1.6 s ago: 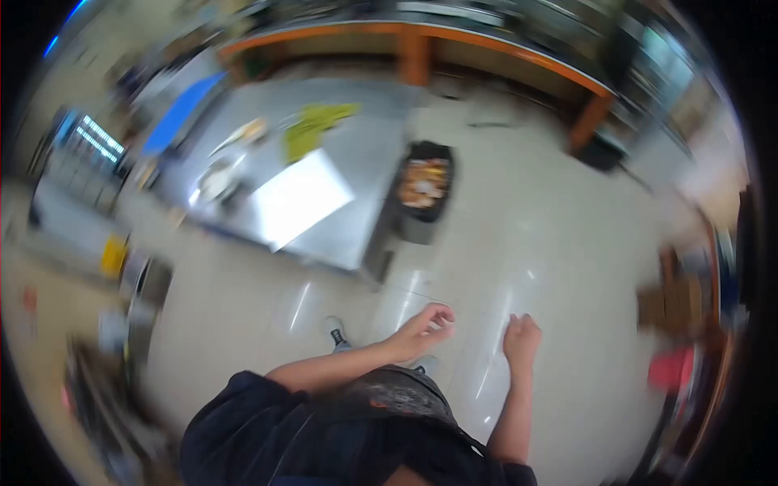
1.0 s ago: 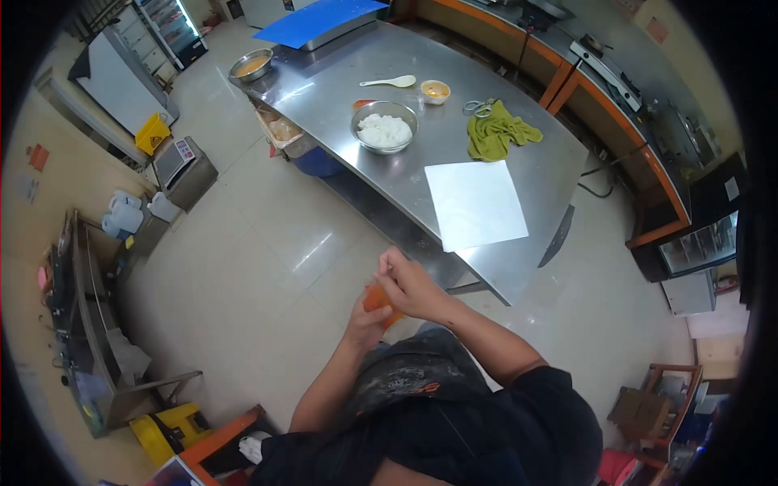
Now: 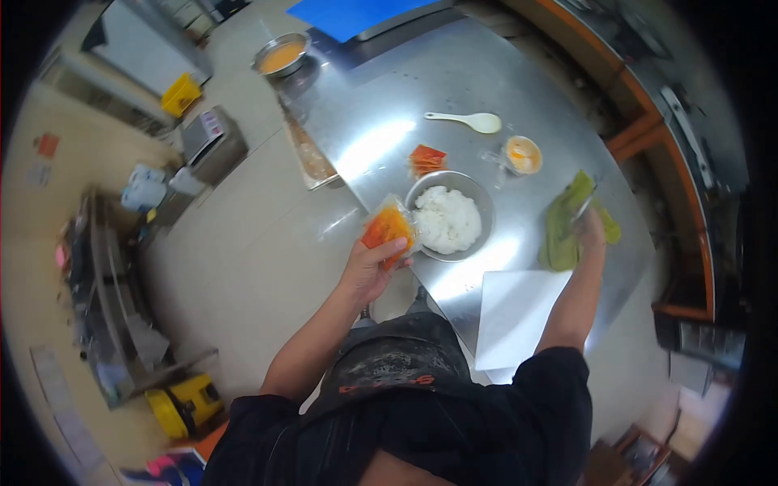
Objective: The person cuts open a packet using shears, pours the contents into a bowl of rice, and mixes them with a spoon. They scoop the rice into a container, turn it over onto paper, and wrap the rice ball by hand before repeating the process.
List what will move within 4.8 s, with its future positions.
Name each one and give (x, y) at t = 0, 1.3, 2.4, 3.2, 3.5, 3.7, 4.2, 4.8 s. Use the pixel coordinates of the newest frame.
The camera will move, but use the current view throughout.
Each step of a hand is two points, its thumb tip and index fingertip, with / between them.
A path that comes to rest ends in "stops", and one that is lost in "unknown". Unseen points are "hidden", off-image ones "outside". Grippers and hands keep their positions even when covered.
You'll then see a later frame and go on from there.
orange sauce packet: (389, 232) (576, 471) (625, 338) stops
metal kitchen shears: (585, 207) outside (638, 360) (640, 351) (637, 349) (634, 349) stops
left hand: (404, 242)/(395, 213) (583, 466)/(585, 457) (631, 341)/(622, 332) (630, 339)/(622, 329) (629, 341)/(624, 331) (627, 341)/(622, 331) (627, 341)/(623, 330) (631, 339)/(625, 326)
right hand: (581, 200)/(574, 207) (582, 476)/(577, 477) (629, 376)/(630, 367) (635, 364)/(636, 356) (632, 362)/(634, 354) (630, 361)/(631, 354) stops

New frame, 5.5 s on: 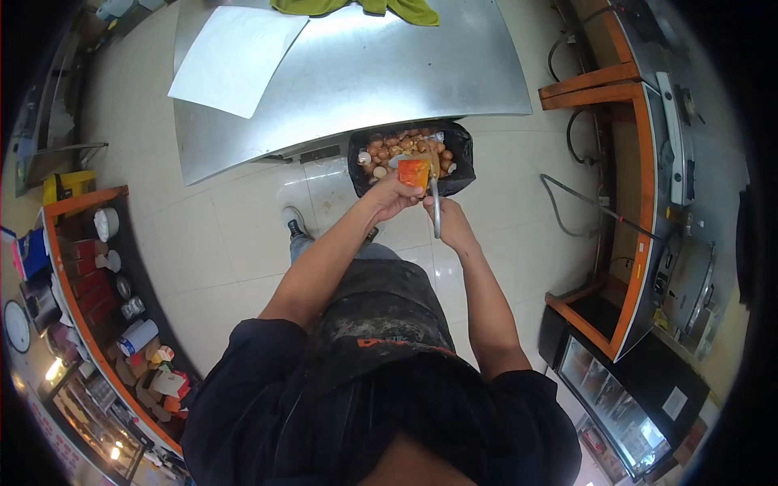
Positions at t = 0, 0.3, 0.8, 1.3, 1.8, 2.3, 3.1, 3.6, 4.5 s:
orange sauce packet: (415, 174) (387, 187) (141, 250) (81, 191) (128, 4) outside outside outside outside
metal kitchen shears: (435, 194) (448, 188) (366, 85) (323, 23) outside stops
left hand: (421, 188)/(423, 173) (387, 207)/(397, 185) (149, 269)/(145, 239) (83, 202)/(84, 178) outside outside outside outside outside
right hand: (421, 198)/(432, 210) (431, 187)/(439, 200) (331, 98)/(364, 110) (284, 26)/(312, 28) outside outside outside outside outside

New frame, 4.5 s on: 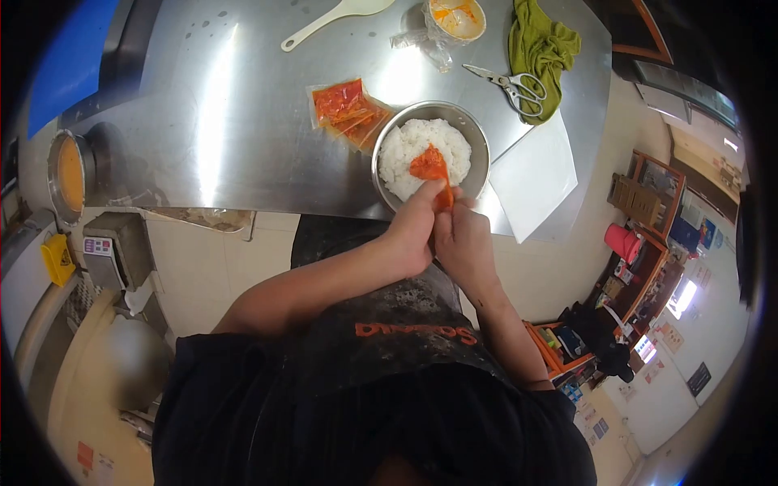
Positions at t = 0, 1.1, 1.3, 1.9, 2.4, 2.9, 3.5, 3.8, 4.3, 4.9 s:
orange sauce packet: (444, 196) (448, 193) (508, 183) (612, 145) hidden hidden hidden hidden hidden hidden
white rice spoon: (338, 15) (338, 15) (338, 15) (338, 15) (338, 15) (338, 15) (350, 6) outside (450, 172) (452, 162)
steel bowl of rice: (430, 158) (430, 158) (430, 158) (430, 158) (430, 158) (430, 158) (430, 158) (430, 158) (442, 163) (453, 150)
left hand: (447, 190)/(461, 195) (442, 226)/(454, 220) (416, 249)/(419, 218) (355, 329)/(351, 333) (376, 337)/(381, 335) (373, 312)/(358, 296) (311, 163)/(317, 151) (298, 180)/(306, 169) (392, 179)/(380, 150) (412, 191)/(398, 147)
right hand: (444, 211)/(447, 216) (459, 214)/(450, 216) (520, 202)/(507, 205) (611, 152)/(601, 152) (536, 183)/(535, 185) (631, 186)/(632, 182) (351, 9)/(359, 30) outside/(369, 4) (473, 219)/(470, 180) (459, 199)/(464, 181)

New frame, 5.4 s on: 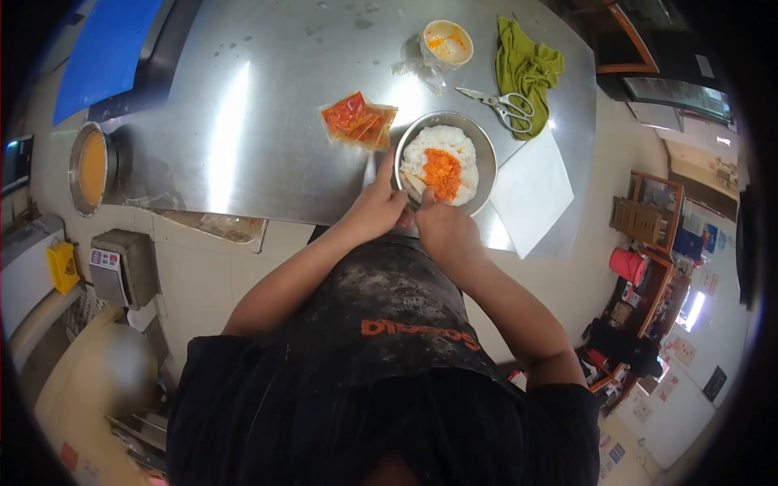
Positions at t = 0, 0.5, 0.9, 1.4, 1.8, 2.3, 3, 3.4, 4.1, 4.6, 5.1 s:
white rice spoon: (419, 188) (477, 144) (460, 174) (449, 195) (457, 183) (495, 157) (463, 179) (450, 193) (474, 179) (488, 189) (477, 178)
steel bowl of rice: (445, 164) (445, 167) (448, 167) (454, 170) (451, 167) (452, 172) (460, 169) (461, 172) (468, 171) stops
left hand: (404, 194)/(396, 159) (411, 202)/(388, 154) (419, 210)/(392, 165) (413, 180)/(408, 143) (421, 204)/(388, 156) (409, 183)/(405, 147) (435, 214)/(415, 168) (422, 184)/(416, 145) (436, 208)/(417, 166) (429, 199)/(418, 160) (428, 191)/(420, 157)
right hand: (437, 210)/(441, 199) (488, 173)/(490, 167) (469, 198)/(472, 196) (463, 218)/(465, 209) (473, 204)/(476, 198) (500, 178)/(502, 172) (476, 211)/(481, 208) (468, 219)/(468, 219) (477, 211)/(483, 206) (496, 213)/(496, 207) (485, 193)/(488, 188)

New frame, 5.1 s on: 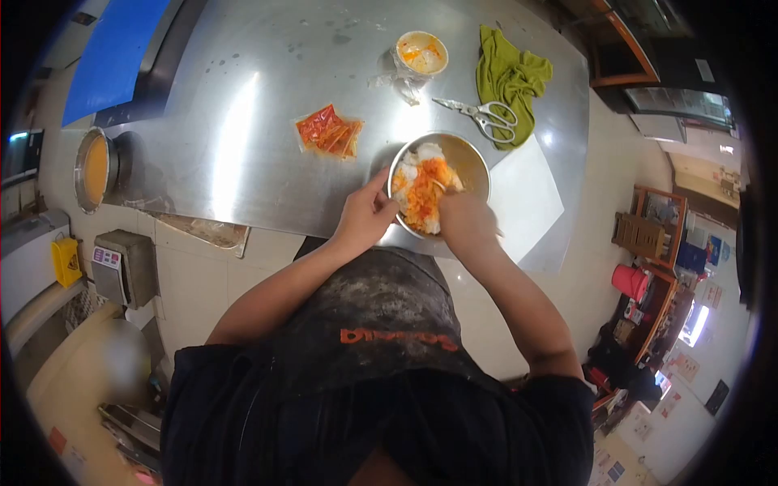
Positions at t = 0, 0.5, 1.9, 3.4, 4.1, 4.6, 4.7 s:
white rice spoon: (446, 187) (438, 174) (435, 216) (459, 179) (425, 205) (465, 185) (452, 157)
steel bowl of rice: (439, 185) (433, 188) (429, 207) (420, 192) (424, 198) (429, 199) (431, 198)
left hand: (395, 200)/(388, 168) (388, 192)/(386, 165) (388, 231)/(374, 231) (372, 178)/(375, 158) (395, 155)/(403, 145) (386, 222)/(378, 217) (388, 222)/(384, 217)
right hand: (451, 202)/(456, 197) (461, 195)/(461, 186) (455, 235)/(456, 232) (471, 201)/(471, 201) (441, 230)/(441, 220) (479, 198)/(475, 187) (464, 180)/(463, 169)

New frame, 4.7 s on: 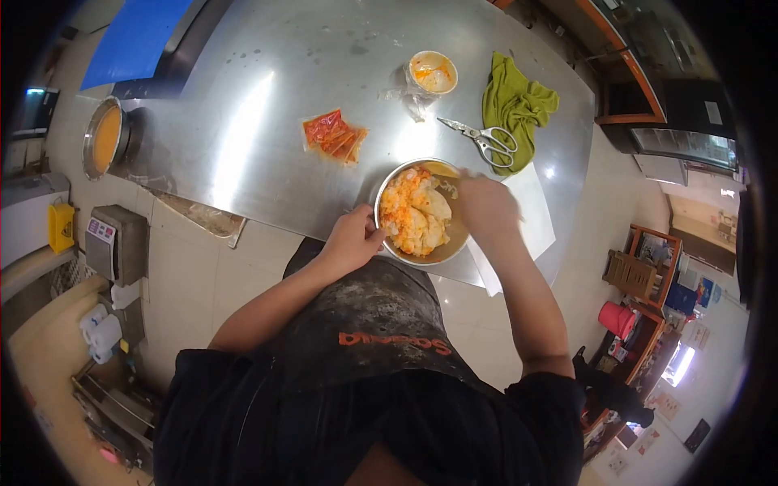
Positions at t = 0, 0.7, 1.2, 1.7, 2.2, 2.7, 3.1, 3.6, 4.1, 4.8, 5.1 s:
white rice spoon: (449, 174) (418, 224) (429, 218) (430, 192) (418, 211) (434, 174) (405, 219) (442, 200) (409, 197) (419, 201) (413, 180)
steel bowl of rice: (424, 211) (415, 204) (415, 199) (416, 194) (413, 197) (411, 202) (408, 201) (408, 203) (404, 206) (405, 189) (406, 188)
left hand: (380, 229)/(377, 225) (369, 206)/(366, 185) (374, 223)/(356, 175) (378, 216)/(367, 174) (369, 198)/(366, 173) (362, 197)/(369, 167) (364, 189)/(374, 164) (367, 180)/(365, 163) (362, 201)/(365, 179) (366, 206)/(357, 172) (366, 209)/(354, 168)
right hand: (457, 197)/(458, 186) (438, 248)/(438, 237) (438, 240)/(443, 234) (429, 220)/(434, 223) (429, 229)/(436, 231) (446, 193)/(446, 191) (424, 236)/(425, 225) (460, 219)/(460, 221) (443, 215)/(423, 192) (436, 218)/(438, 215) (425, 207)/(427, 209)

